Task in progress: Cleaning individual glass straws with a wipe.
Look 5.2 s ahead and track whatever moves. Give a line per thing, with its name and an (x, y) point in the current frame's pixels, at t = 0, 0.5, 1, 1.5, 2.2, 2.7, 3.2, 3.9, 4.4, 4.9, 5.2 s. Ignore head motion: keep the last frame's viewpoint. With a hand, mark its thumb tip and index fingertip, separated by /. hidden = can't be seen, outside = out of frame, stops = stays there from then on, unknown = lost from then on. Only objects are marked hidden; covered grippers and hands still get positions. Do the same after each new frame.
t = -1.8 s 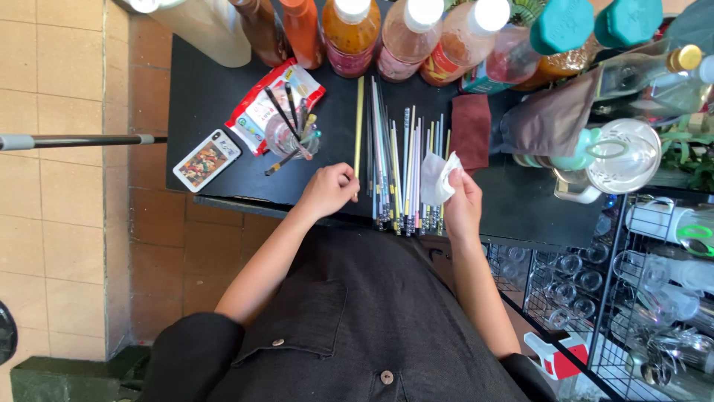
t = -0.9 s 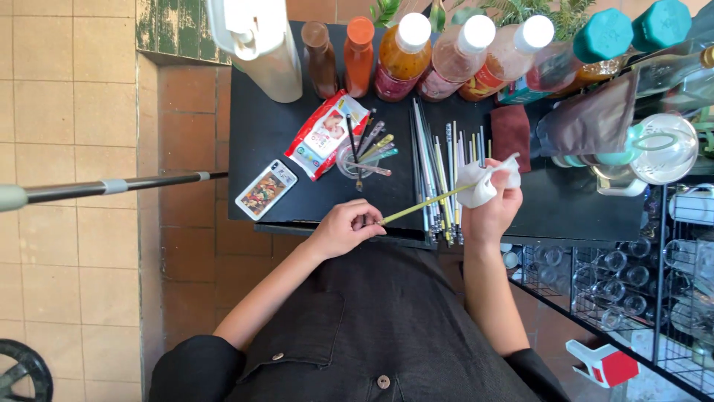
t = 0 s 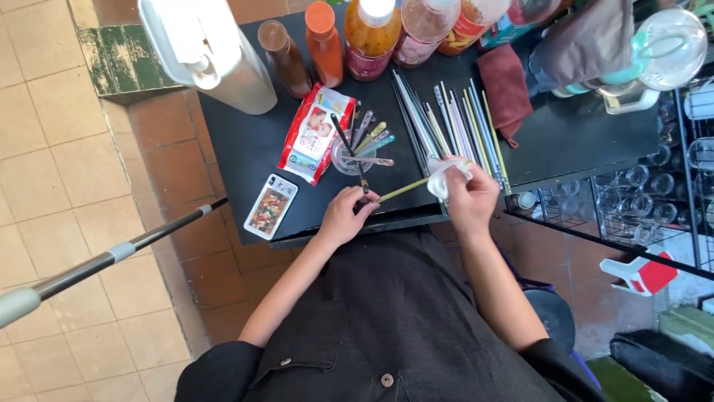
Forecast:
white wet wipe: (446, 176) (404, 194) (393, 194) (406, 210) (406, 205) (398, 194) (398, 193) (399, 206) (390, 193) (411, 189) (395, 187)
yellow chopstick-like straw: (415, 184) (405, 192) (393, 191) (398, 198) (399, 198) (395, 190) (393, 188) (392, 190) (392, 191) (400, 186) (394, 185)
left hand: (377, 205)/(376, 201) (384, 190)/(382, 185) (383, 191)/(382, 186) (387, 193)/(389, 188) (386, 191)/(389, 186) (386, 192)/(386, 186) (385, 192)/(382, 188) (383, 192)/(385, 185) (381, 195)/(381, 188) (389, 191)/(387, 184) (383, 192)/(382, 188)
right hand: (450, 171)/(445, 162) (411, 190)/(406, 182) (395, 199)/(387, 187) (405, 209)/(403, 201) (406, 207)/(400, 199) (400, 195)/(393, 187) (400, 190)/(392, 182) (406, 199)/(395, 195) (400, 198)/(385, 186) (415, 189)/(406, 181) (399, 188)/(392, 180)

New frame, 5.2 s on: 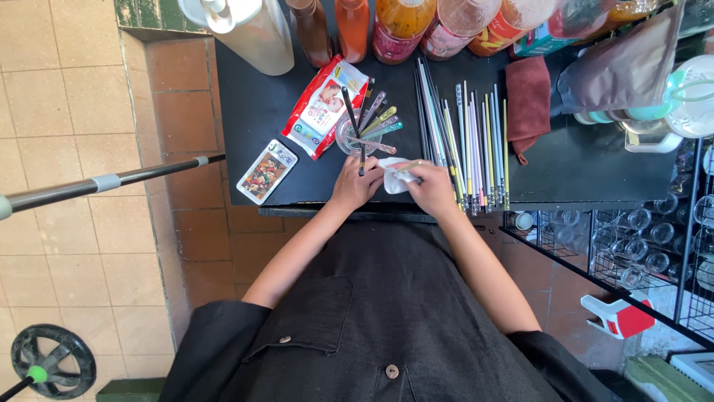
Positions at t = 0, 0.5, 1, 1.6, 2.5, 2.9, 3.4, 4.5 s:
white wet wipe: (396, 175) (412, 179) (389, 176) (432, 161) (394, 176) (464, 155) (423, 163) (432, 164)
yellow chopstick-like straw: (396, 173) (400, 173) (406, 168) (412, 162) (416, 160) (417, 159) (430, 155) (423, 164)
right hand: (400, 177)/(395, 168) (417, 174)/(412, 167) (393, 183)/(388, 172) (432, 161)/(430, 152) (403, 173)/(400, 167) (463, 152)/(460, 146) (425, 161)/(420, 153) (430, 164)/(428, 155)

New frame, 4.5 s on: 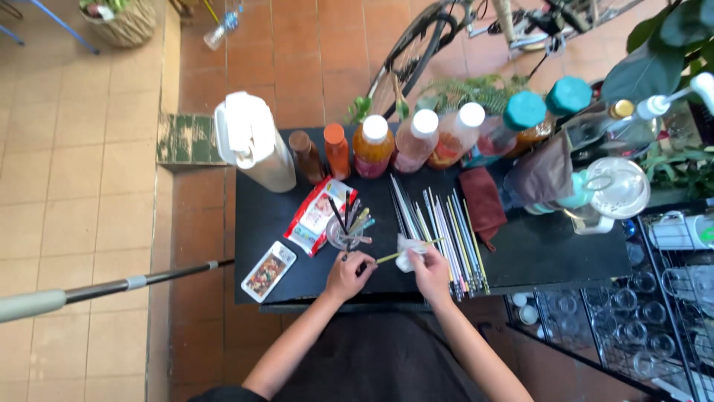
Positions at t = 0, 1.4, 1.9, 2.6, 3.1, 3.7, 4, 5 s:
white wet wipe: (409, 252) (436, 237) (416, 238) (421, 237) (401, 247) (411, 242) (394, 254) (406, 254)
yellow chopstick-like straw: (402, 252) (406, 250) (401, 248) (401, 246) (402, 243) (403, 249) (408, 250) (436, 231)
right hand: (408, 252)/(405, 245) (436, 233)/(434, 230) (417, 236)/(414, 235) (420, 235)/(414, 228) (402, 248)/(398, 243) (412, 241)/(409, 232) (396, 252)/(392, 245) (410, 251)/(405, 244)

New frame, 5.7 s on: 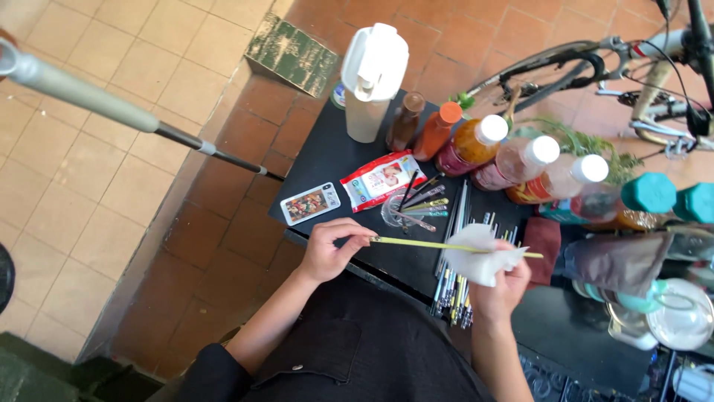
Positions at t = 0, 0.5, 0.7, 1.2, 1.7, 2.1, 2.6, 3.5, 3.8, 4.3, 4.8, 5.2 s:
white wet wipe: (480, 255) (401, 261) (469, 264) (567, 300) (559, 327) (560, 349) (537, 323) (463, 270) (499, 284) (526, 280) (528, 289) (493, 288)
yellow chopstick-like straw: (446, 247) (470, 248) (455, 255) (348, 214) (409, 219) stops
black chopstick-like straw: hidden hidden hidden hidden hidden (463, 235) (446, 236) (492, 266) (469, 280) (468, 274) (471, 282) (465, 284)
left hand: (368, 239)/(371, 235) (379, 263)/(379, 252) (369, 250)/(370, 242) (326, 204)/(321, 198) (418, 283)/(411, 275) (458, 260)/(445, 252) (429, 266)/(421, 258) (449, 289)/(447, 289) (435, 286)/(438, 285) (417, 271)/(423, 273) (421, 275)/(426, 277) (429, 284)/(436, 287)
right hand: (493, 252)/(494, 246) (408, 262)/(402, 252) (491, 256)/(480, 250) (579, 301)/(582, 288) (583, 333)/(580, 310) (587, 357)/(577, 334) (556, 320)/(545, 305) (478, 267)/(465, 252) (524, 277)/(511, 268) (540, 281)/(566, 269) (544, 292)/(547, 282) (511, 288)/(510, 283)

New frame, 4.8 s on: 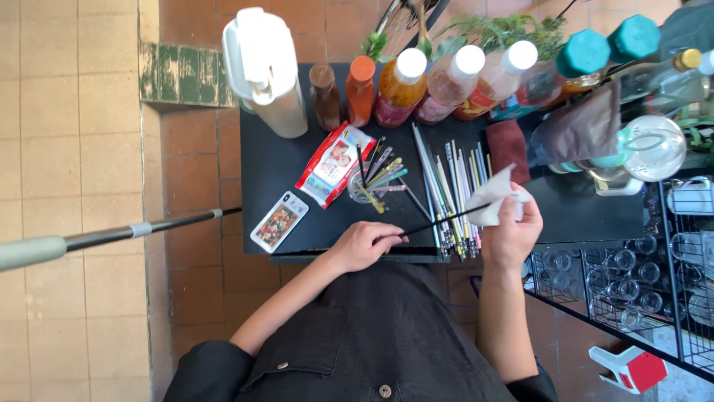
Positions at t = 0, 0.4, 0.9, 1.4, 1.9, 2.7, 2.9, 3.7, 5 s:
white wet wipe: (495, 199) (467, 214) (484, 208) (435, 199) (458, 178) (446, 202) (417, 221) (450, 216) (540, 198)
black chopstick-like straw: (444, 221) (440, 225) (449, 225) (415, 216) (414, 202) (417, 212) (415, 216) (432, 219) (457, 220)
left hand: (398, 239)/(404, 237) (409, 243)/(417, 242) (409, 243)/(416, 242) (396, 237)/(403, 223) (366, 228)/(377, 218) (369, 241)/(371, 232) (371, 242)/(372, 233) (380, 241)/(380, 232) (417, 234)/(421, 225)
right hand: (510, 195)/(509, 184) (481, 206)/(479, 201) (494, 194)/(491, 182) (443, 189)/(439, 176) (476, 169)/(463, 164) (454, 196)/(453, 188) (423, 220)/(417, 212) (466, 217)/(461, 213) (540, 205)/(533, 206)

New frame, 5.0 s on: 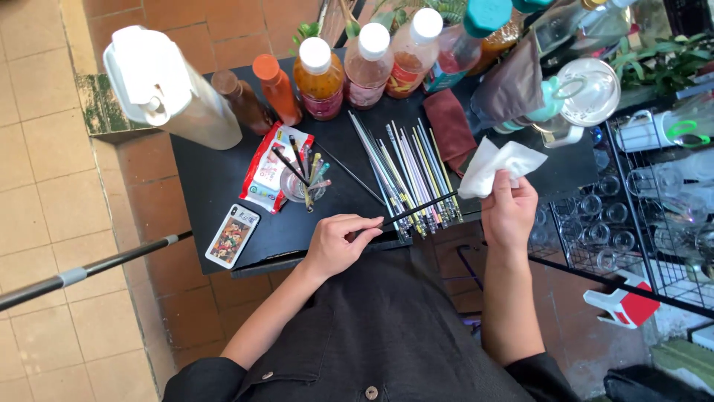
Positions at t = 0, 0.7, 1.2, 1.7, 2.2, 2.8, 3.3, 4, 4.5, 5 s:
white wet wipe: (499, 168) (421, 190) (516, 156) (578, 160) (533, 182) (552, 181) (442, 198) (422, 196) (514, 143) (422, 185)
black chopstick-like straw: (415, 209) (440, 181) (435, 191) (489, 186) (477, 198) (463, 212) (459, 198) (452, 177) (442, 188) (445, 167)
left hand: (379, 231)/(381, 221) (382, 223)/(383, 212) (396, 210)/(400, 198) (434, 198)/(439, 196) (437, 207)/(439, 207) (417, 227)/(417, 223) (412, 228)/(413, 225) (388, 213)/(394, 214) (386, 222)/(389, 219) (397, 217)/(398, 214)
right hand: (500, 175)/(494, 177) (427, 192)/(424, 190) (525, 160)/(516, 148) (590, 162)/(580, 148) (533, 187)/(528, 191) (562, 185)/(554, 172) (446, 206)/(441, 195) (433, 195)/(431, 188) (535, 140)/(518, 133) (432, 183)/(428, 175)

